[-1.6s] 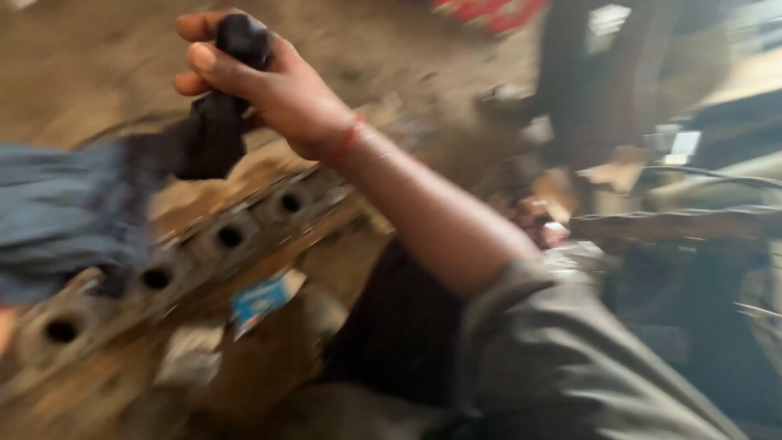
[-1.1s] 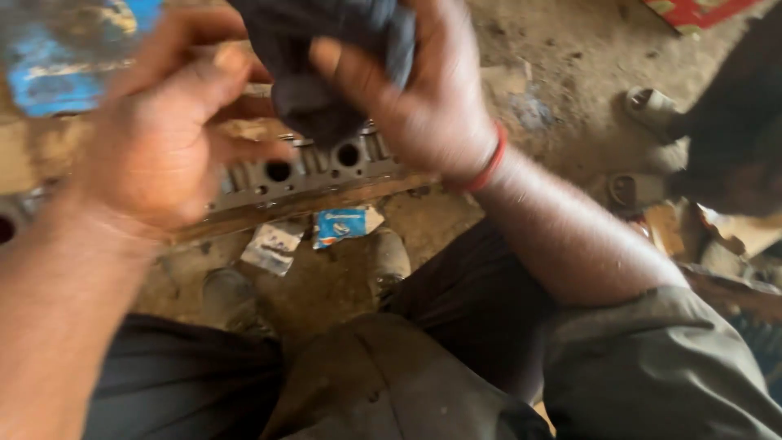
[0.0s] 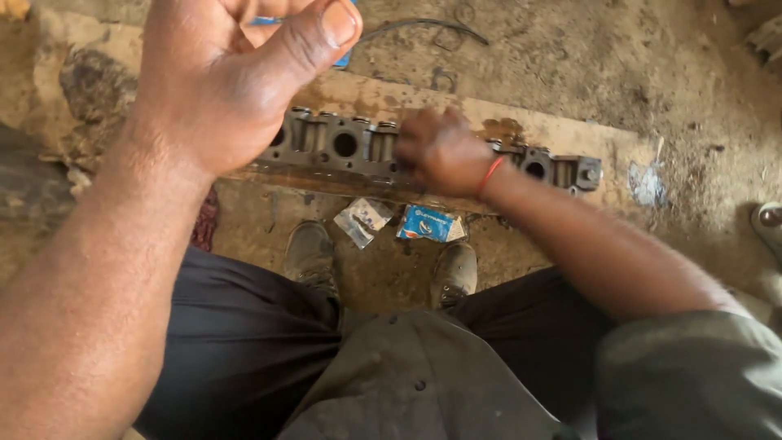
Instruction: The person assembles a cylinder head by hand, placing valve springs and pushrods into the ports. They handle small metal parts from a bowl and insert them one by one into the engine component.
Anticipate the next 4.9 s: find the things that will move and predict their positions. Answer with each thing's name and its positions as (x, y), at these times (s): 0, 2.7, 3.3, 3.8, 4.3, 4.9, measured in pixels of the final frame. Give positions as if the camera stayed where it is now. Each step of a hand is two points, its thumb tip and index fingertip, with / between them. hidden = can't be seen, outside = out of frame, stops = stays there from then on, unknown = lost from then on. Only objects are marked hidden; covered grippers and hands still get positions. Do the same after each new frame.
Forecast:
dark blue-grey rag: (406, 159) hidden (407, 186) (420, 190) (432, 194) (541, 203)
left hand: (350, 23)/(336, 32) (237, 162)/(256, 163) (428, 147)/(397, 164) (265, 138)/(262, 146) (472, 162)/(416, 177) (526, 165)/(535, 165)
right hand: (413, 174)/(406, 153) (673, 201)/(626, 146) (705, 321)/(664, 192) (700, 329)/(674, 202) (714, 362)/(696, 226) (735, 376)/(717, 235)

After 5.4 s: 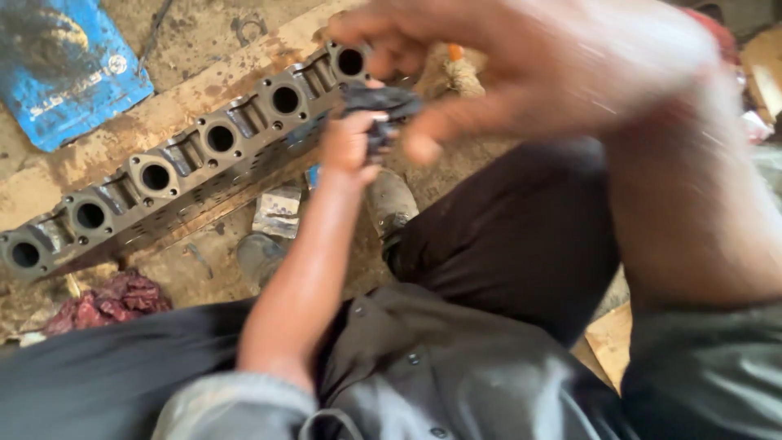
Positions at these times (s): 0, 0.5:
left hand: (377, 103)/(377, 82) (160, 159)/(131, 96)

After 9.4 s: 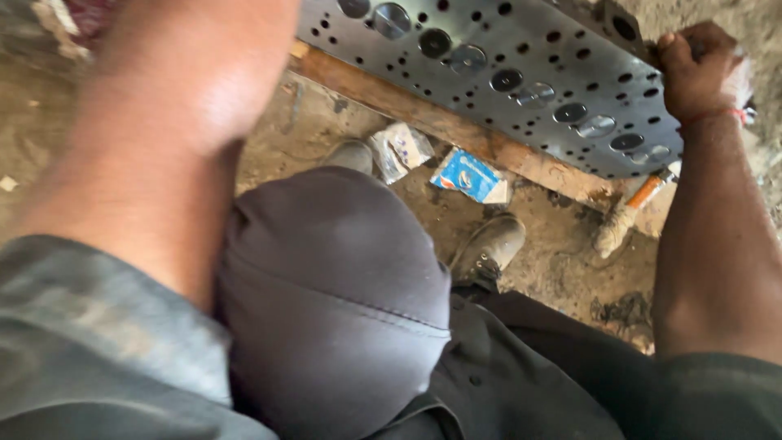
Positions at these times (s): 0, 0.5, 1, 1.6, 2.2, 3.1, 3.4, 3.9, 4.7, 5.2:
dark blue-grey rag: hidden (690, 54) (668, 107) (705, 124) (261, 22) outside outside (164, 232) outside outside
metal cylinder head: (470, 67) (469, 61) (472, 58) (464, 77) (483, 85) stops
right hand: (668, 44)/(678, 48) (668, 52)/(674, 51) (647, 101)/(651, 102) (689, 116)/(728, 87) (324, 29)/outside (375, 90)/(418, 14) (380, 89)/(420, 28) (404, 40)/outside outside (649, 49)/(636, 70)

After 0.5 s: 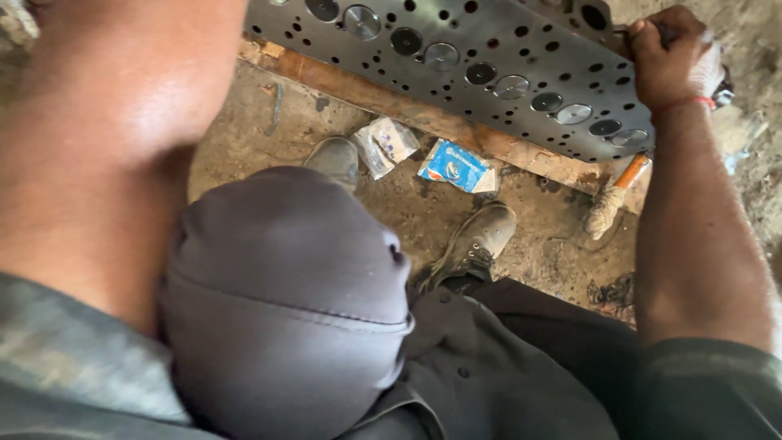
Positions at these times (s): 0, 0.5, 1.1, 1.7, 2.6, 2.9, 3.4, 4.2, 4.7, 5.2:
dark blue-grey rag: (663, 34) (642, 88) (677, 103) (225, 27) outside outside (150, 244) outside outside (376, 15)
metal cylinder head: (446, 55) (445, 51) (435, 70) (455, 77) stops
right hand: (641, 33)/(648, 31) (621, 84)/(626, 84) (661, 95)/(697, 64) (274, 29)/outside (343, 88)/(380, 10) (351, 87)/(387, 24) (371, 37)/outside outside/(776, 7) (621, 32)/(611, 53) (584, 23)/(575, 44)

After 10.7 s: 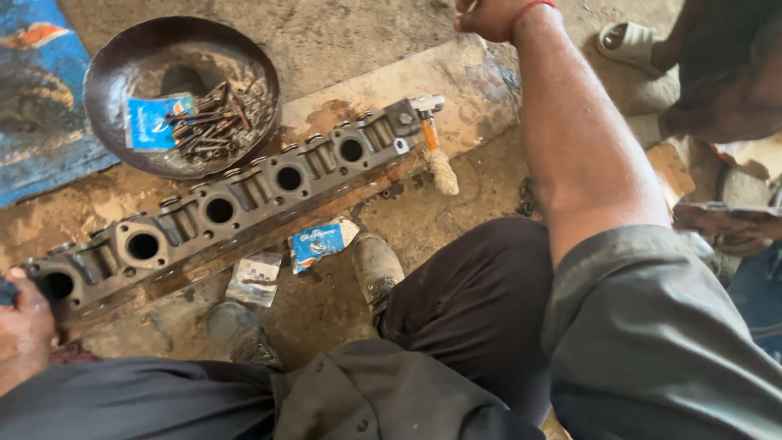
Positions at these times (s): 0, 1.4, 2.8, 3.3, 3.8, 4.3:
dark blue-grey rag: (6, 291) (56, 302) hidden outside outside hidden
threaded metal stud: hidden hidden (99, 68) (64, 123) outside outside
left hand: (20, 270)/(22, 283) (59, 288)/(44, 295) (30, 232)/(13, 238) outside outside outside

